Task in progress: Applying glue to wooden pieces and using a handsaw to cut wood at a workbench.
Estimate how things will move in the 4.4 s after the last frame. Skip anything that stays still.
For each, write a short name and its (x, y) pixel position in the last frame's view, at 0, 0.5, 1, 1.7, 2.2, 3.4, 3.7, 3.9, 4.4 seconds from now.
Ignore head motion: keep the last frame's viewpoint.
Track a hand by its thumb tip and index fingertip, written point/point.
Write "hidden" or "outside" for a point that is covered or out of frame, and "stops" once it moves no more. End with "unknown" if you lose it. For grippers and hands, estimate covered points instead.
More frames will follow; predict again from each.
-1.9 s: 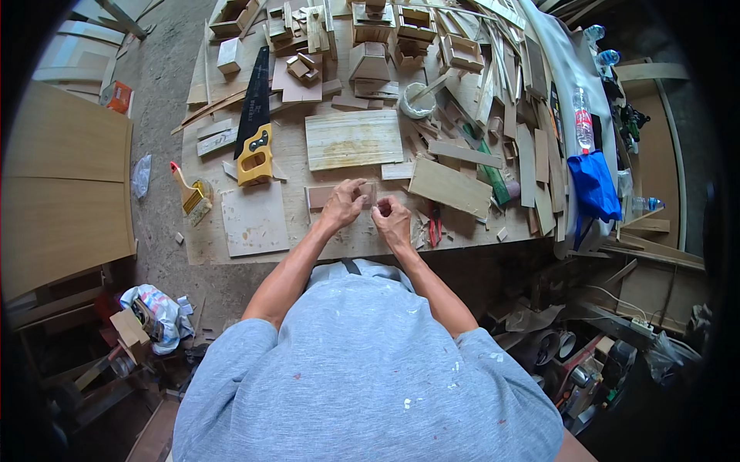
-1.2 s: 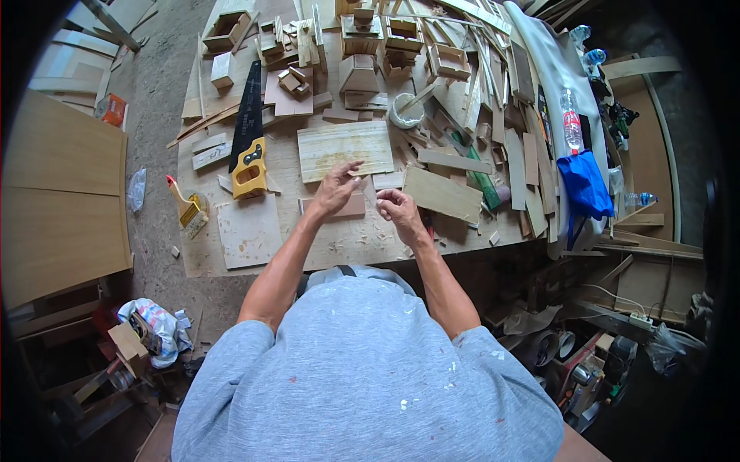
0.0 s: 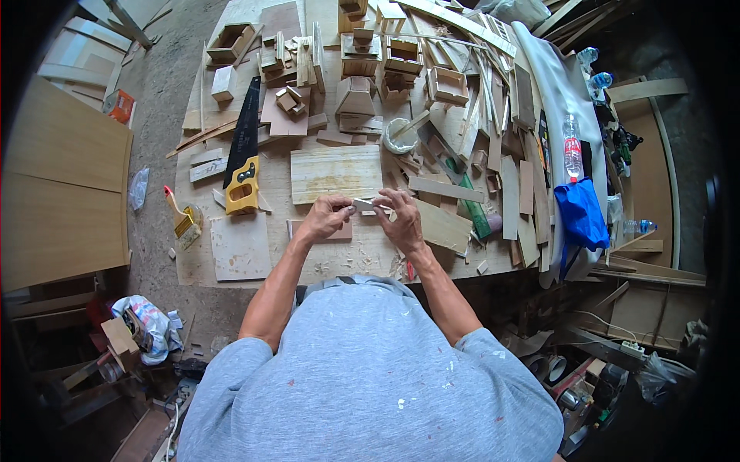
small thin wooden side piece: (364, 206) (363, 203) (353, 198) (356, 221) stops
left hand: (353, 209)/(356, 211) (353, 208)/(355, 212) (342, 201)/(341, 210) (355, 220)/(351, 229) (341, 232)/(349, 211) (344, 228)/(350, 219) (338, 233)/(343, 222) (335, 241)/(338, 235) (336, 241)/(338, 236)
right hand: (378, 209)/(381, 191) (375, 210)/(380, 187) (403, 150)/(397, 136) (356, 235)/(360, 229) (354, 233)/(360, 229) (351, 236)/(361, 228) (350, 233)/(356, 226) stops

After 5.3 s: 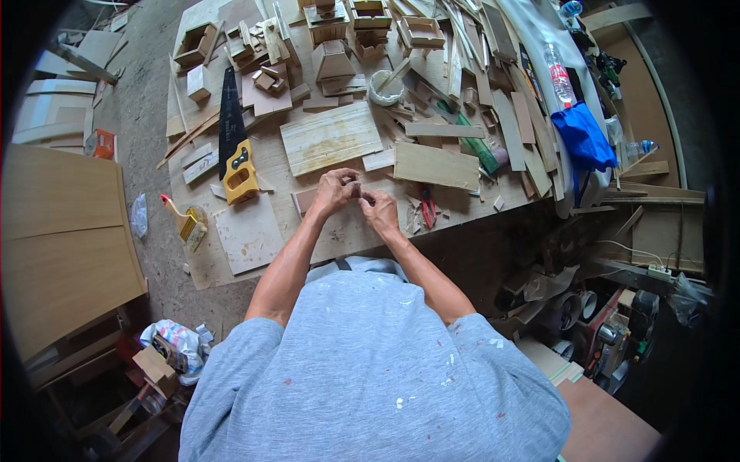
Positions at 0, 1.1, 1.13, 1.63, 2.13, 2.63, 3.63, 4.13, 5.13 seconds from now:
right hand: (359, 199)/(361, 193) (357, 201)/(358, 201) (358, 200)/(359, 199) (358, 196)/(358, 190) (359, 192)/(370, 166) (365, 199)/(373, 177) (343, 219)/(342, 197) (343, 229)/(348, 200) (360, 199)/(365, 182)

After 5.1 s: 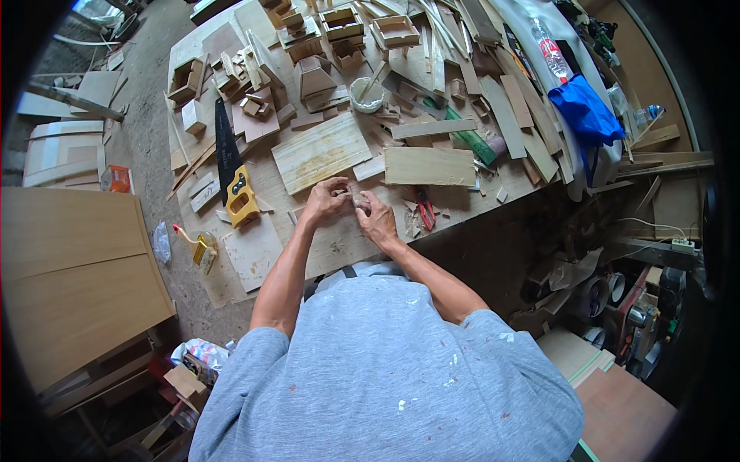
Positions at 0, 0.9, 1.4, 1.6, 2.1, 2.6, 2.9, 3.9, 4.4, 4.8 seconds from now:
wide tan plywood board: (429, 165) (428, 167) (482, 183) (479, 182) (491, 172) stops
brown plywood strip: hidden hidden (449, 149) (449, 149) (449, 149) (430, 144) (354, 162) (315, 190) (324, 191) (318, 185)
left hand: (348, 195)/(347, 180) (344, 189)/(336, 175) (323, 230)/(313, 222) (347, 230)/(341, 227) (347, 253)/(343, 253) (323, 254)/(320, 251) (285, 235)/(282, 232) (292, 199)/(294, 199) (292, 201)/(295, 200) (286, 193)/(290, 191)
right hand: (359, 209)/(363, 191) (424, 185)/(414, 146) (485, 199)/(471, 161) (476, 177)/(469, 139) (439, 148)/(446, 121) (438, 138)/(439, 123) (369, 163)/(355, 134) (331, 176)/(316, 161) (377, 173)/(360, 151) (349, 169)/(339, 154)

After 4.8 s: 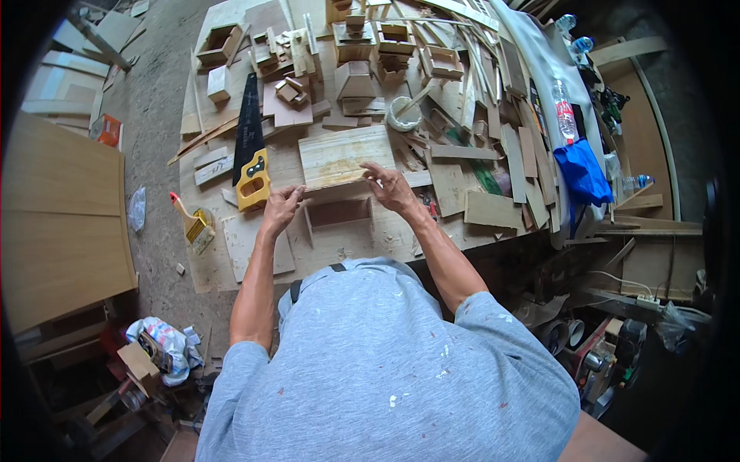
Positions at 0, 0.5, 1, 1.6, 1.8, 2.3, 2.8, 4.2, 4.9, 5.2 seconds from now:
brown plywood strip: (336, 187) (407, 141) stops
pale solid wood strip: (414, 179) (414, 179) (394, 169) (332, 193) (333, 194) (333, 197) (333, 199) (344, 197) stops
left hand: (303, 187)/(305, 186) (292, 184)/(288, 176) (285, 199)/(282, 193) (305, 194)/(307, 189) (305, 196)/(308, 192) (298, 203)/(302, 197) (303, 199)/(305, 194) (320, 205)/(326, 197) (319, 201)/(324, 194) (319, 198)/(324, 191)
right hand: (372, 180)/(366, 163) (430, 156)/(435, 138) (409, 183)/(402, 168) (350, 190)/(341, 185) (348, 194)/(341, 190) (348, 197)/(344, 194) (348, 200)/(342, 195) (379, 187)/(373, 183) (375, 187)/(366, 183) (374, 185)/(367, 180)

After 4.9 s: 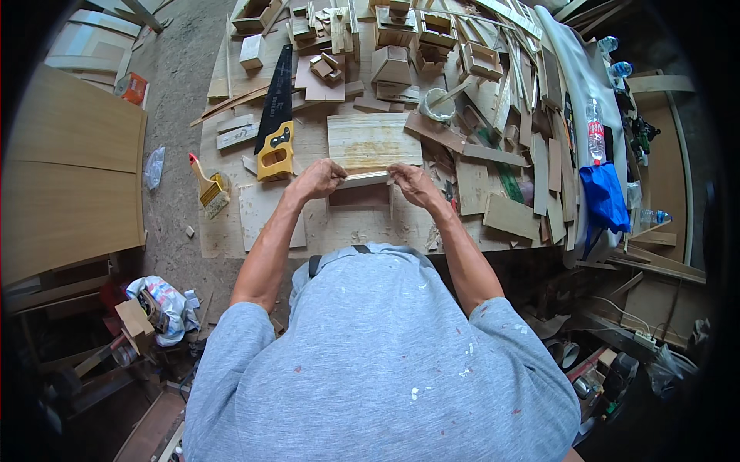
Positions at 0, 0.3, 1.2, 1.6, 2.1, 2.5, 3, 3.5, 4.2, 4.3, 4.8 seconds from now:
pale solid wood strip: (364, 178) (365, 175) (373, 193) (351, 223) (294, 255) (262, 233) (245, 228) (249, 214) (269, 212) (261, 213) (261, 213)
left hand: (340, 181)/(345, 174) (340, 177)/(346, 171) (348, 188)/(355, 188) (312, 219)/(322, 204) (266, 250)/(273, 248) (217, 220)/(210, 205) (227, 189)/(224, 168) (234, 167)/(231, 147) (205, 150)/(208, 146) (203, 158)/(208, 153) (224, 231)/(234, 225)
right hand: (397, 174)/(389, 169) (397, 172)/(390, 166) (408, 193)/(408, 178) (387, 222)/(388, 204) (328, 245)/(329, 231) (307, 216)/(304, 206) (255, 198)/(251, 184) (265, 187)/(262, 174) (309, 213)/(321, 210) (307, 205)/(318, 202) (301, 163)/(316, 153)

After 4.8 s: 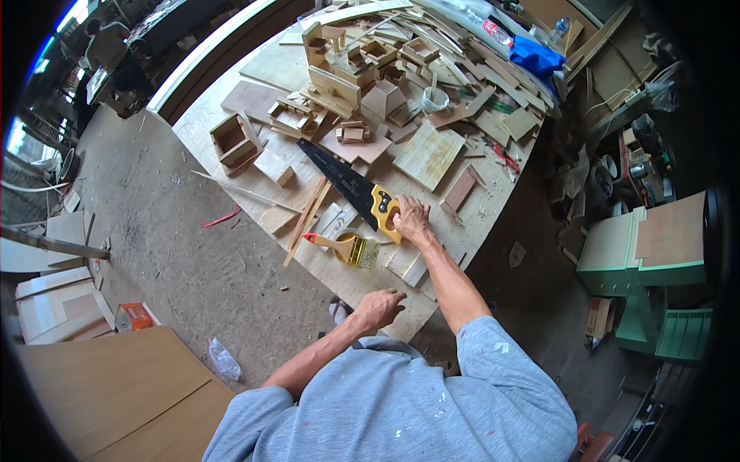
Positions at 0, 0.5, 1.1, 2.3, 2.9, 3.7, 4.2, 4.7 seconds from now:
pale solid wood strip: (419, 267) (421, 259) (429, 289) (413, 303) (414, 303) (429, 192) (439, 170) (433, 173)
handsaw with yellow handle: (355, 192) (386, 177) (476, 405) (432, 390) (414, 368) (503, 349) (530, 322) (527, 314)
left hand: (401, 308)/(402, 298) (415, 296)/(410, 286) (412, 300)/(420, 286) (400, 303)/(413, 296) (401, 303)/(417, 291) (427, 196)/(419, 204) (435, 170)/(429, 167) (427, 173)/(422, 177)
right hand: (396, 213)/(397, 197) (455, 203)/(451, 182) (474, 424)/(482, 418) (414, 414)/(434, 408) (385, 407)/(403, 401) (492, 391)/(498, 381) (525, 364)/(528, 355) (525, 356)/(528, 349)

